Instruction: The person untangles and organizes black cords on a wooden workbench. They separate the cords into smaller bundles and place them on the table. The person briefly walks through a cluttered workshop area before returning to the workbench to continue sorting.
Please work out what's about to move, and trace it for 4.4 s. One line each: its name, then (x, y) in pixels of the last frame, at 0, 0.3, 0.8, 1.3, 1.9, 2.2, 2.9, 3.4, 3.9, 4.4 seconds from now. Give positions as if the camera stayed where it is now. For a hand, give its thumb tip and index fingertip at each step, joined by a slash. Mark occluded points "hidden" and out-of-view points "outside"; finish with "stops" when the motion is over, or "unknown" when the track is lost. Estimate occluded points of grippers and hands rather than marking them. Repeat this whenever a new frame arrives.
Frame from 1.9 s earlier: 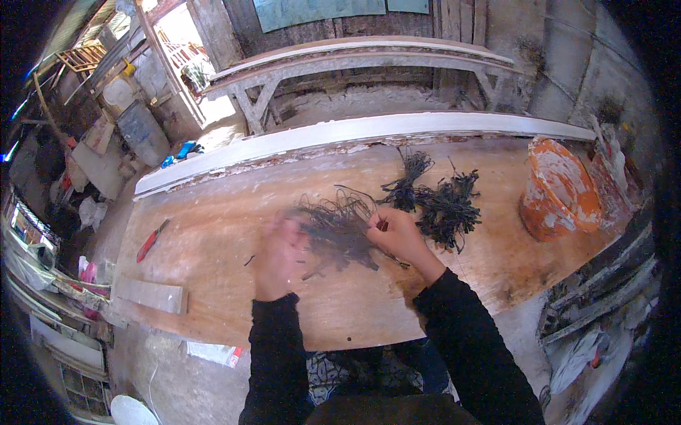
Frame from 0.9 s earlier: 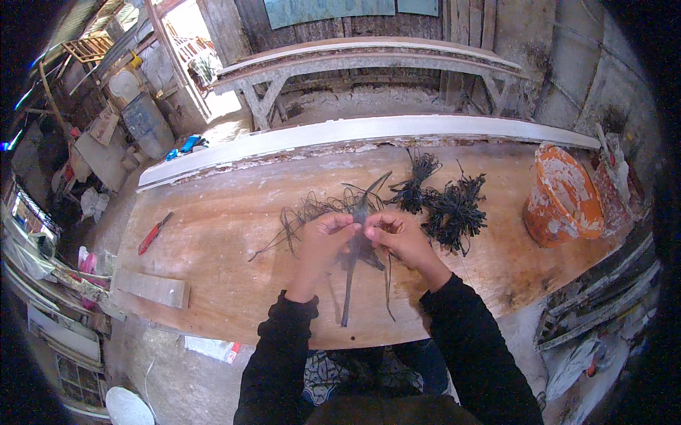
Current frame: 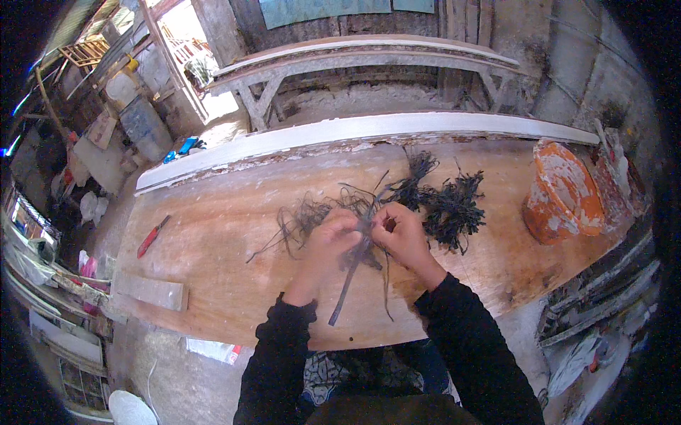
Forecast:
black plastic cord strip: (360, 244) (243, 216) (217, 250) (349, 226) (344, 212) (346, 209) (306, 234) (298, 203) (297, 191) (152, 256)
thin black cord strand: hidden (382, 220) (383, 239) (384, 267) (384, 267) (384, 267) (384, 267) hidden hidden hidden
left hand: (358, 231)/(359, 227) (223, 216)/(226, 207) (183, 227)/(186, 222) (331, 232)/(332, 226) (321, 221)/(324, 215) (316, 220)/(317, 211) (304, 236)/(305, 232) (297, 207)/(301, 212) (294, 208)/(302, 208) (169, 294)/(176, 291)
right hand: (373, 228)/(378, 226) (384, 222)/(390, 223) (386, 220)/(391, 217) (366, 230)/(368, 213) (392, 205)/(391, 224) (412, 189)/(405, 202) (448, 196)/(440, 191) (374, 140)/(370, 139) (303, 213)/(306, 213) (168, 301)/(171, 297)

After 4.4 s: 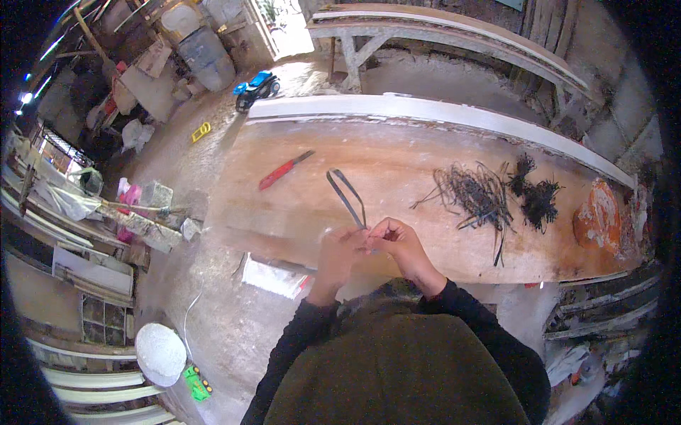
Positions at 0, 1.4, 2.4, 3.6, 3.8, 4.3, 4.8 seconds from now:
black plastic cord strip: (347, 198) (355, 195) (396, 195) (307, 181) (266, 195) (189, 304) (134, 318)
flat black cord piece: (476, 218) hidden (498, 200) (326, 222) (288, 246) (185, 284) (141, 299)
left hand: (364, 234)/(367, 232) (368, 212)/(371, 213) (403, 219)/(410, 221) (321, 205)/(328, 207) (283, 215)/(290, 216) (209, 290)/(212, 288) (143, 304)/(145, 303)
right hand: (370, 241)/(375, 238) (496, 199)/(504, 202) (495, 205)/(504, 201) (333, 239)/(346, 218) (302, 241)/(287, 224) (228, 285)/(222, 285) (146, 299)/(146, 301)

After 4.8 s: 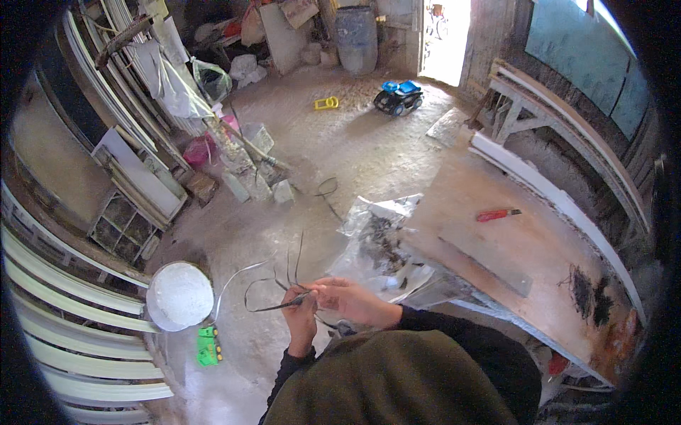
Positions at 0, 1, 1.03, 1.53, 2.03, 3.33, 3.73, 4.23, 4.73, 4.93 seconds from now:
black plastic cord strip: (279, 304) (326, 100) (326, 95) (312, 55) (296, 40) (226, 44) (207, 51) (192, 58) hidden hidden
left hand: (315, 292)/(312, 289) (330, 107)/(327, 109) (330, 103)/(327, 105) (313, 58)/(311, 59) (293, 43)/(294, 44) (229, 46)/(226, 45) (209, 52)/(205, 53) (192, 60)/(189, 61) (180, 64)/(179, 64) (177, 65)/(176, 66)
right hand: (325, 287)/(317, 287) (335, 108)/(331, 113) (335, 104)/(331, 109) (317, 55)/(316, 58) (296, 41)/(296, 41) (229, 42)/(229, 43) (209, 50)/(209, 51) (193, 57)/(192, 57) (182, 63)/(182, 64) (179, 66)/(179, 67)

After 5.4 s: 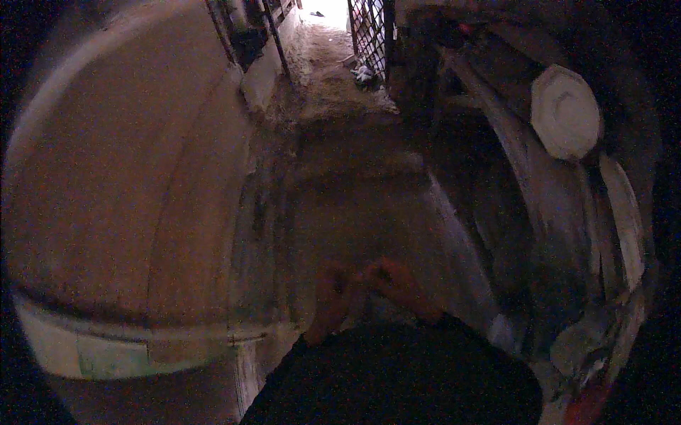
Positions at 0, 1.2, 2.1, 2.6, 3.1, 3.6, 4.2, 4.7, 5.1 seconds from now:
left hand: (361, 280)/(353, 279) (313, 31)/(314, 31) outside outside outside outside outside stops
right hand: (367, 280)/(367, 276) (317, 26)/(316, 29) outside outside outside outside stops

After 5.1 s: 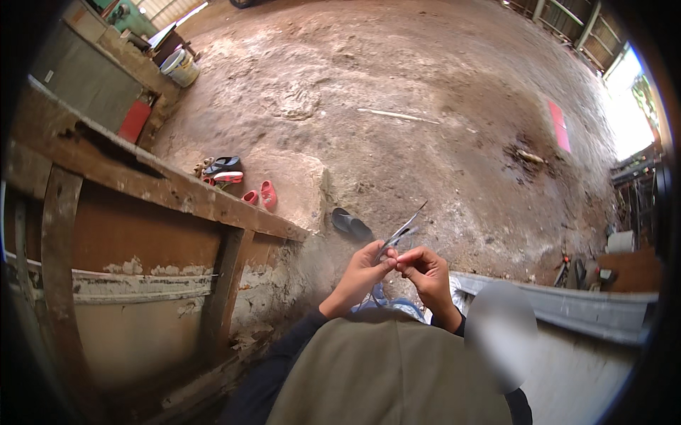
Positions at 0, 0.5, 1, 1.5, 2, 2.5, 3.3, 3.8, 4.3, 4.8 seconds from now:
black plastic cord strip: (392, 242) (388, 160) (381, 147) (361, 156) (326, 200) (303, 268) outside outside outside outside
left hand: (397, 257)/(393, 254) (399, 166)/(395, 168) (394, 155)/(392, 153) (380, 167)/(380, 169) (348, 212)/(351, 213) (336, 272)/(318, 269) outside outside outside outside
right hand: (402, 265)/(401, 262) (410, 172)/(417, 163) (408, 158)/(416, 150) (386, 169)/(392, 161) (368, 215)/(370, 204) (343, 273)/(336, 270) outside outside outside outside

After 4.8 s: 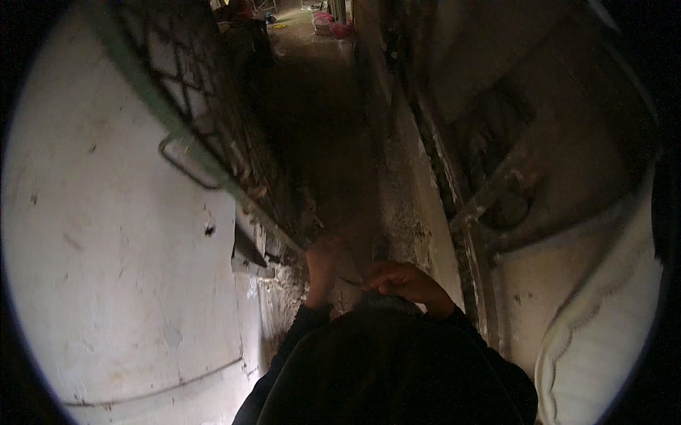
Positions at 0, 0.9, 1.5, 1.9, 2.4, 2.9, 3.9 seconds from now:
black plastic cord strip: (349, 280) hidden hidden (308, 31) (302, 26) (296, 16) (288, 5)
left hand: (337, 242)/(336, 244) (304, 83)/(302, 81) (301, 46)/(300, 47) (294, 41)/(293, 42) (298, 30)/(298, 30) (291, 23)/(291, 23) (285, 7)/(284, 8)
right hand: (377, 290)/(371, 288) (331, 64)/(332, 63) (316, 22)/(315, 22) (311, 25)/(310, 26) (308, 23)/(310, 24) (300, 16)/(300, 15) (291, 3)/(291, 3)

